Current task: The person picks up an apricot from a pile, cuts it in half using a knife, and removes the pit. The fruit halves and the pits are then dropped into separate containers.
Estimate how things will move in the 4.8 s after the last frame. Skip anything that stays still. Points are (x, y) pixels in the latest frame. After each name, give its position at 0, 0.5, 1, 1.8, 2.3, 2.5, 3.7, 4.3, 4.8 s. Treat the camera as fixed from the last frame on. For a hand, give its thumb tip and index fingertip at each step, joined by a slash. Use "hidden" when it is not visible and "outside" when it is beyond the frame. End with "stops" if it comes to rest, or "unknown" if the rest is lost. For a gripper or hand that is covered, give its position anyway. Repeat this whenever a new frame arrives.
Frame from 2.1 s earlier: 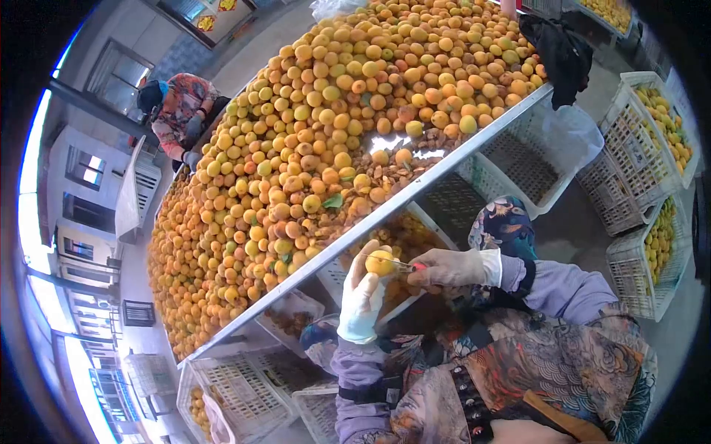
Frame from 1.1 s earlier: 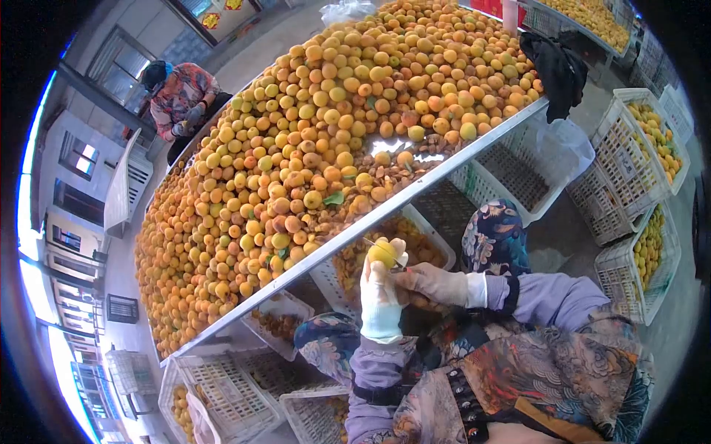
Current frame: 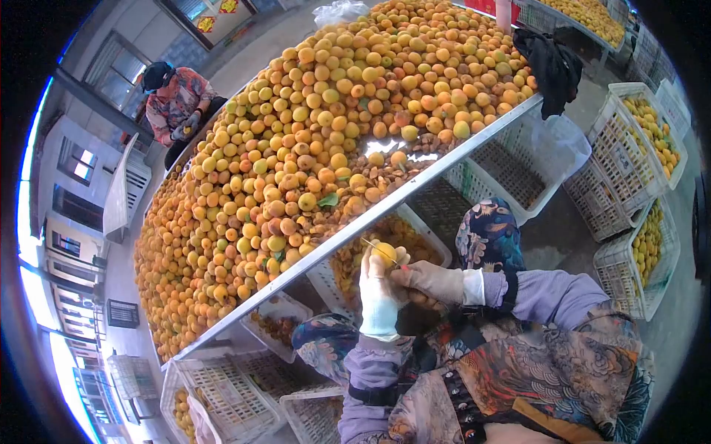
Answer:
red-handled knife: (394, 263) (396, 266) (386, 267) (384, 227) (384, 229) (378, 234) (392, 224) (400, 206) (411, 221)
yellow apricot: (383, 254) (385, 255) (378, 256) (377, 254) (378, 254) (377, 257) (372, 270) (383, 278) (399, 274)
left hand: (376, 256)/(385, 244) (373, 251)/(393, 252) (358, 255)/(387, 250) (376, 251)/(377, 252) (372, 251)/(377, 253) (366, 253)/(379, 248) (351, 266)/(373, 261) (355, 271)/(387, 269) (381, 268)/(398, 260)
right hand: (392, 270)/(410, 296) (393, 274)/(405, 294) (388, 274)/(397, 297) (375, 237)/(379, 246) (374, 241)/(379, 244) (373, 247)/(381, 247) (380, 242)/(381, 241) (382, 220)/(380, 235) (382, 236)/(386, 249)

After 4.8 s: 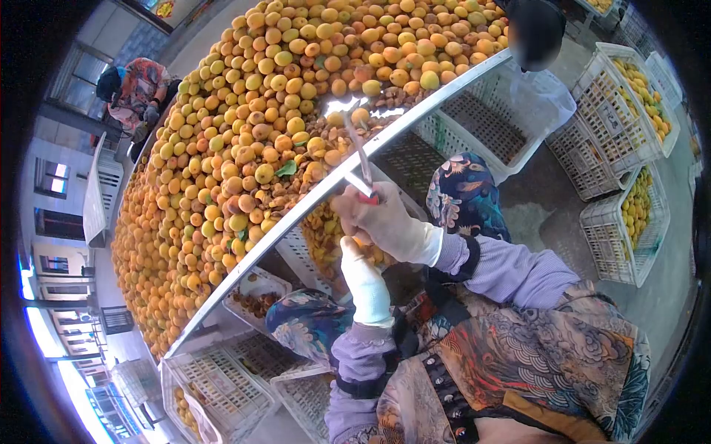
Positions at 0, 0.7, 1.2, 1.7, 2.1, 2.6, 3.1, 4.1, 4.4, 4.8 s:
red-handled knife: (368, 186) (389, 164) (376, 181) (388, 160) (400, 113) (410, 101) (367, 129) (348, 196) (356, 220) (362, 246)
yellow apricot: (364, 245) (374, 248) (375, 236) (375, 237) (346, 212) hidden hidden hidden hidden hidden
yellow apricot: hidden hidden hidden hidden hidden hidden (291, 218) (314, 210) (330, 227) (335, 247)
left hand: (343, 240)/(363, 230) (352, 240)/(375, 240) (355, 229)/(382, 237) (353, 230)/(376, 233) (346, 205)/(357, 200) (280, 148)/(294, 160) (305, 208)/(291, 203) (304, 224)/(300, 198) (324, 239)/(318, 211) (341, 259)/(329, 230)
right hand: (334, 207)/(341, 222) (370, 168)/(387, 192) (358, 186)/(364, 213) (370, 163)/(375, 189) (379, 119)/(380, 143) (395, 102)/(394, 121) (360, 137)/(363, 146) (353, 200)/(349, 211) (362, 226)/(367, 238) (369, 249)/(379, 260)

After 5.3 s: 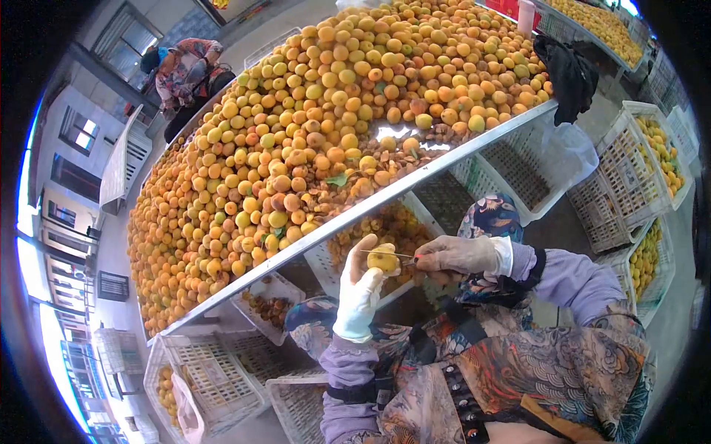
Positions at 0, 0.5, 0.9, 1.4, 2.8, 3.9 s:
red-handled knife: (409, 258) (410, 238) (408, 253) (413, 252) (409, 263) (401, 255)
yellow apricot: (382, 260) (384, 262) (394, 266) (397, 265) (383, 252) (383, 245)
left hand: (378, 269)/(373, 239) (379, 272)/(381, 245) (395, 274)/(392, 249) (386, 259)/(397, 246) (375, 258)/(378, 235) (373, 246)/(384, 233)
right hand: (418, 264)/(422, 279) (417, 243)/(417, 269) (415, 259)/(419, 282) (421, 256)/(427, 286) (418, 265)/(428, 295) (405, 256)/(414, 284)

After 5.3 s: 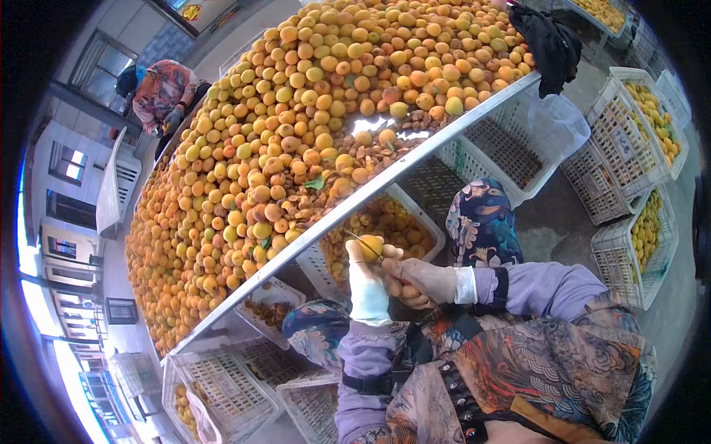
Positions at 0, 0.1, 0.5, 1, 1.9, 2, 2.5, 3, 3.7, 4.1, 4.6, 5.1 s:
red-handled knife: (381, 258) (381, 258) (389, 265) (393, 259) (381, 265) (382, 265) (378, 214) (379, 191) (360, 209) (376, 190) (417, 181) (431, 172)
yellow apricot: (369, 248) (370, 248) (371, 246) (371, 247) (366, 252) (367, 253) (383, 246) (376, 225) (349, 256) (362, 268) (394, 261) (400, 252)
left hand: (350, 244)/(378, 242) (351, 244)/(379, 240) (357, 243)/(379, 242) (351, 244)/(377, 240) (350, 256)/(377, 243) (349, 258)/(378, 243) (391, 248)/(372, 233) (377, 217)/(373, 210) (320, 252)/(359, 244) (328, 262)/(367, 255) (360, 256)/(391, 245) (378, 248)/(400, 227)
right hand: (387, 260)/(395, 290) (387, 259)/(395, 289) (390, 257)/(397, 288) (395, 263)/(401, 283) (391, 258)/(398, 290) (391, 259)/(400, 292) (379, 226)/(374, 228) (373, 201)/(368, 207) (362, 219)/(365, 214) (365, 206)/(361, 222) (402, 192)/(408, 231) (415, 177)/(416, 216)

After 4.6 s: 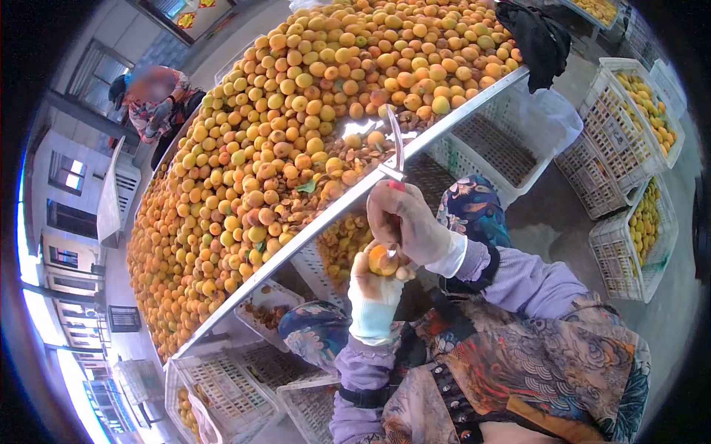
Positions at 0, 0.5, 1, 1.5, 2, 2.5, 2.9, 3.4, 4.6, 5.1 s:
red-handled knife: (397, 178) (412, 169) (421, 156) (430, 159) (445, 160) (429, 161) (412, 166) (383, 200) (408, 132) (392, 150)
yellow apricot: (382, 260) (387, 250) (386, 235) (394, 237) (411, 228) (401, 234) (402, 246) (405, 259) hidden hidden
left hand: (348, 255)/(379, 244) (364, 246)/(386, 226) (375, 237)/(378, 216) (391, 235)/(387, 218) (408, 225)/(404, 208) (404, 231)/(393, 215) (402, 238)/(403, 234) (388, 243)/(404, 243) (312, 179)/(317, 182) (316, 212)/(314, 214)
right hand: (381, 189)/(390, 228) (395, 175)/(399, 213) (401, 160)/(404, 186) (409, 164)/(415, 190) (430, 160)/(437, 178) (410, 168)/(413, 185) (393, 179)/(411, 202) (368, 214)/(389, 230) (390, 135)/(393, 153) (379, 159)/(381, 171)

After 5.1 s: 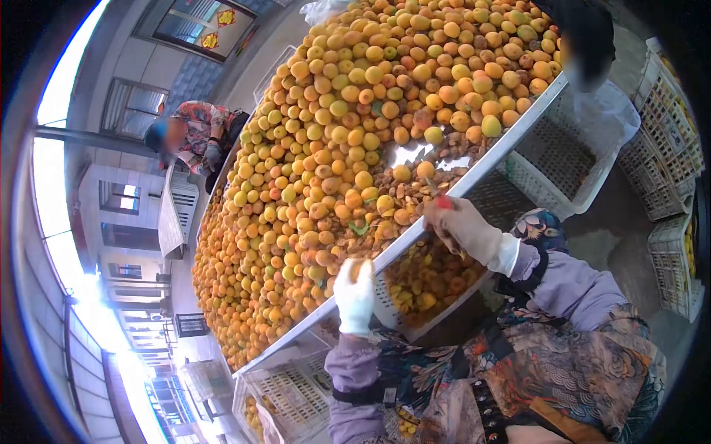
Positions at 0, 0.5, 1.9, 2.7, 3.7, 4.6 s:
red-handled knife: (440, 200) (418, 223) (427, 314) (428, 319) (427, 326) (432, 328)
orange apricot: hidden (310, 221) (411, 318) (418, 322) (417, 331) (420, 334)
left hand: (369, 265)/(367, 265) (324, 220)/(301, 216) (415, 331)/(403, 299) (418, 333)/(411, 302) (413, 343)/(419, 310) (410, 347)/(429, 315)
right hand: (426, 214)/(430, 223) (415, 236)/(417, 232) (431, 318)/(441, 340) (431, 325)/(445, 344) (436, 314)/(449, 348) (438, 318)/(457, 348)

